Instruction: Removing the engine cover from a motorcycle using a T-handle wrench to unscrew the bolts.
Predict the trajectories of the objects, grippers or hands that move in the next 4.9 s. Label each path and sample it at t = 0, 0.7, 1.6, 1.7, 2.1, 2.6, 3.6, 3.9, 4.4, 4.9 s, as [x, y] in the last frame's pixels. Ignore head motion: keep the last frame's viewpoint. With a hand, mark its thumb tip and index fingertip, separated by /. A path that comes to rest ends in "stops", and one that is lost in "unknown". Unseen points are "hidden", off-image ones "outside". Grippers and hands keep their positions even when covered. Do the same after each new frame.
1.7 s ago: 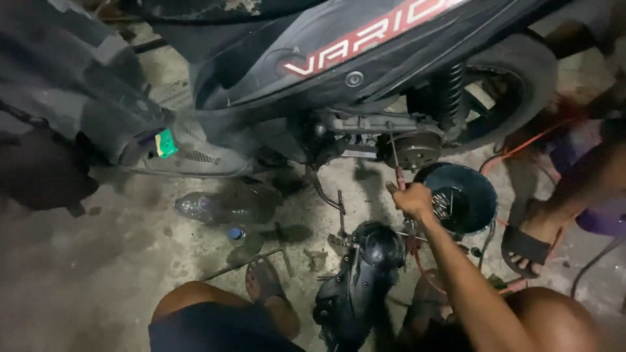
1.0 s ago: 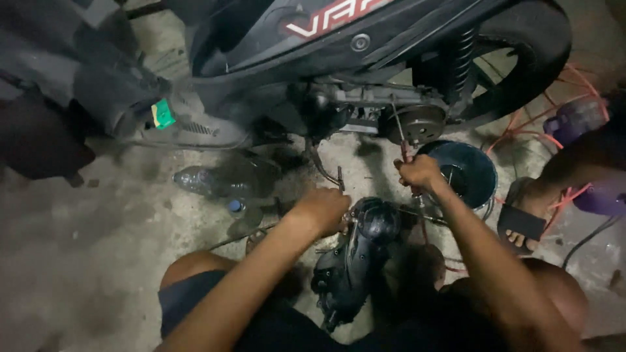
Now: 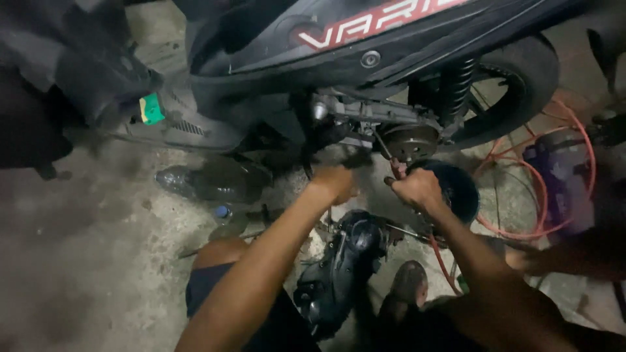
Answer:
red air blow gun with orange hose: [397, 168] [399, 167] [419, 164] [427, 164] [430, 164] [399, 169] [377, 172] [369, 178] [377, 187] [362, 202]
left hand: [354, 194]/[345, 196] [350, 213]/[347, 198] [345, 216]/[345, 198] [345, 220]/[346, 203] [347, 214]/[347, 200] [352, 212]/[344, 196] [337, 190]/[326, 180] [323, 191]/[311, 181] [303, 180]/[295, 176] [317, 184]/[309, 171]
right hand: [394, 184]/[402, 193] [393, 184]/[398, 189] [393, 181]/[399, 193] [394, 185]/[401, 197] [391, 185]/[401, 199] [381, 187]/[397, 197] [375, 183]/[393, 193] [373, 189]/[395, 195] [384, 202]/[401, 203] [378, 222]/[386, 220]

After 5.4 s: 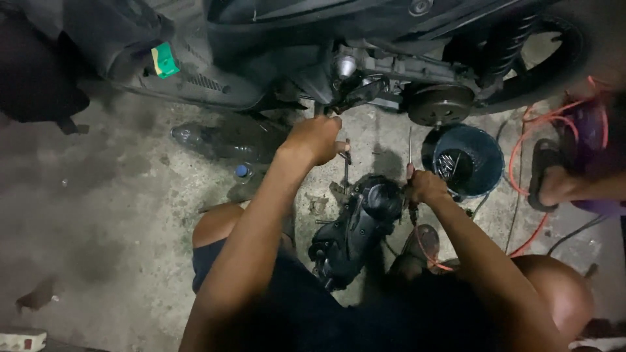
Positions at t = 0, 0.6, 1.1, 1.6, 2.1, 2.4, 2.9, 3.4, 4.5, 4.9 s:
red air blow gun with orange hose: [411, 174] [399, 142] stops
left hand: [348, 147]/[335, 132] [358, 158]/[343, 145] [354, 156]/[343, 142] [350, 155]/[339, 142] [351, 155]/[339, 142] [403, 178]/[409, 166] [416, 187]/[423, 173] [335, 165]/[331, 141] [293, 142]/[297, 130] [276, 114]/[276, 107]
right hand: [410, 190]/[416, 185] [408, 152]/[417, 144] [418, 182]/[423, 181] [417, 186]/[420, 184] [416, 184]/[419, 182] [422, 177]/[427, 183] [418, 175]/[425, 179] [420, 182]/[424, 184] [423, 189]/[429, 185] [419, 189]/[428, 183]

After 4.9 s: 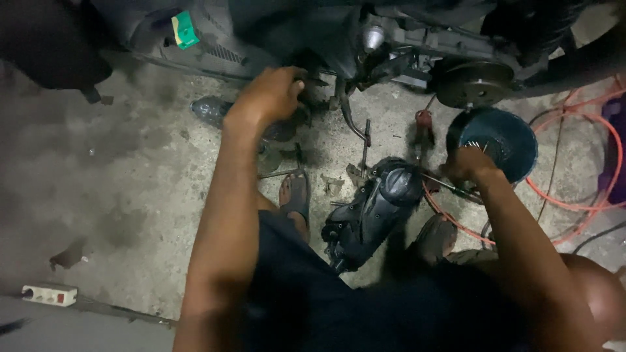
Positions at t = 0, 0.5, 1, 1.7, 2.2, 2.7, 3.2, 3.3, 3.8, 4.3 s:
left hand: [299, 85]/[299, 79] [371, 162]/[366, 152] [383, 173]/[377, 158] [368, 152]/[359, 135] [363, 145]/[355, 127] stops
right hand: [442, 174]/[453, 168] [451, 172]/[456, 171] [450, 169]/[455, 169] [447, 167]/[454, 166] [450, 168]/[457, 165] [444, 174]/[450, 172] [379, 180]/[384, 184] [368, 183]/[372, 188] [369, 181]/[371, 189] [363, 175]/[363, 181]

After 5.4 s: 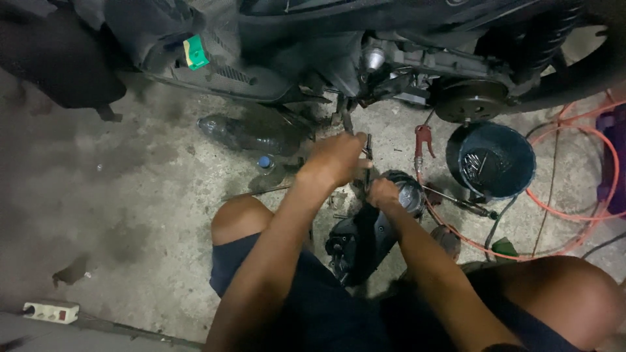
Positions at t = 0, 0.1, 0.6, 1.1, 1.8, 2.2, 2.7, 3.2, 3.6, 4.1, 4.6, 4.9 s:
left hand: [368, 165]/[361, 149] [373, 168]/[365, 153] [374, 172]/[366, 157] [373, 171]/[365, 155] [374, 175]/[365, 157] [370, 171]/[362, 155] [373, 176]/[365, 163] [306, 108]/[303, 114] [310, 101]/[307, 104] [311, 80]/[310, 90] [313, 110]/[312, 108] [323, 86]/[315, 88]
right hand: [373, 192]/[376, 197] [372, 191]/[376, 196] [374, 189]/[377, 193] [371, 185]/[376, 189] [500, 189]/[500, 191] [495, 196]/[493, 200] [483, 153]/[479, 148] [350, 118]/[354, 112] [331, 103]/[336, 99] [338, 103]/[340, 100] [331, 107]/[335, 99] [332, 111]/[332, 102]

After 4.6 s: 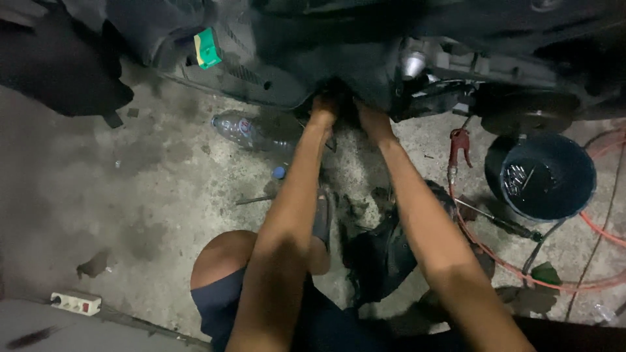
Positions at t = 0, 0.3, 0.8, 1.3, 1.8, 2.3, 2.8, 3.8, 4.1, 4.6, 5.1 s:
left hand: [337, 111]/[335, 107] [349, 88]/[339, 89] [344, 98]/[342, 104] [348, 93]/[341, 87] [356, 91]/[351, 89] [359, 90]/[355, 88] [351, 93]/[346, 90] [361, 109]/[349, 100] [357, 130]/[356, 130] [437, 165]/[432, 161] [421, 191]/[416, 184]
right hand: [356, 110]/[361, 99] [357, 114]/[358, 102] [375, 115]/[377, 117] [382, 115]/[385, 116] [378, 104]/[381, 105] [381, 86]/[386, 87] [388, 87]/[395, 87] [471, 134]/[473, 129] [542, 170]/[544, 165] [535, 166]/[551, 165] [559, 188]/[566, 188]

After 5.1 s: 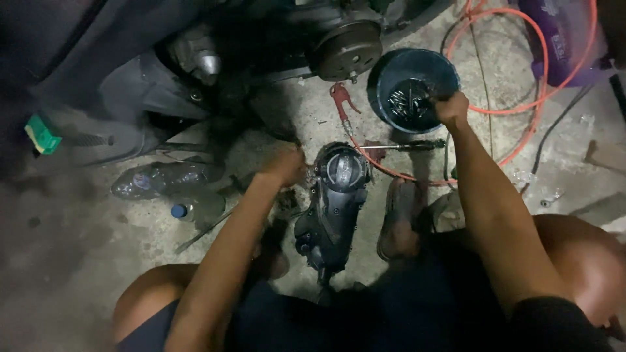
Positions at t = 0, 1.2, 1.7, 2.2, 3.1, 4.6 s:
left hand: [306, 169]/[303, 164] [310, 195]/[304, 191] [396, 304]/[384, 289] [393, 303]/[385, 306] [269, 154]/[274, 128] [296, 168]/[290, 176]
right hand: [433, 100]/[440, 96] [434, 130]/[439, 133] [441, 115]/[463, 114] [413, 95]/[424, 104] [289, 150]/[273, 145] [301, 153]/[308, 150]

